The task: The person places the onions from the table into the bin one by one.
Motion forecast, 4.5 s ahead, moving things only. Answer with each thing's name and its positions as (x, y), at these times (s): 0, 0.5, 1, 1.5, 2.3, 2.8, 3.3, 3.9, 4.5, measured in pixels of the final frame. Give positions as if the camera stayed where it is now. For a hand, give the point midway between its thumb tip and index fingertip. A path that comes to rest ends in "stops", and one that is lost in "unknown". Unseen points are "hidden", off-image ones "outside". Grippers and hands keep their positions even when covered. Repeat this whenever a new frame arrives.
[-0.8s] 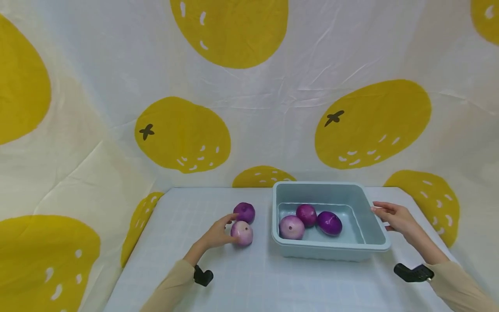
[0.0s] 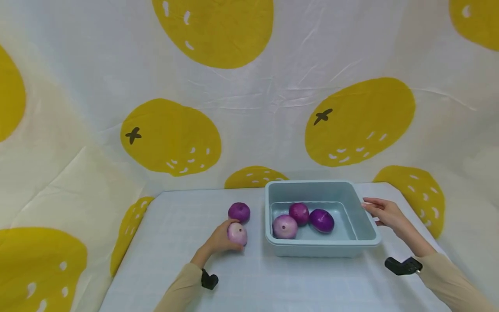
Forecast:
pale pink onion: (237, 235) (238, 235) (239, 238) (235, 225) (269, 189) (301, 187) (315, 199) (319, 205) (320, 202)
left hand: (239, 236) (240, 238) (241, 239) (237, 225) (274, 190) (307, 189) (321, 204) (323, 207) (321, 200)

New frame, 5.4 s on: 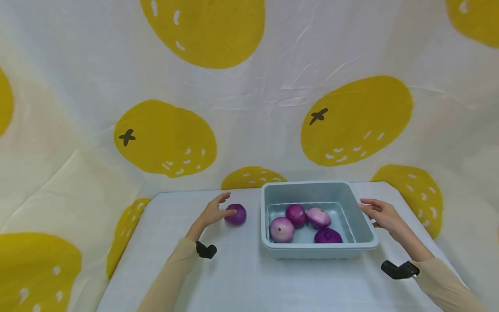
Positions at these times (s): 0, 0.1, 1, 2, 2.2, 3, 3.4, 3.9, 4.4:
dark purple onion: (235, 214) (235, 214) (237, 213) (229, 193) (236, 183) (299, 186) (308, 196) (311, 214) (310, 224)
left hand: (232, 203) (232, 206) (239, 215) (230, 193) (238, 184) (300, 188) (309, 200) (311, 218) (309, 227)

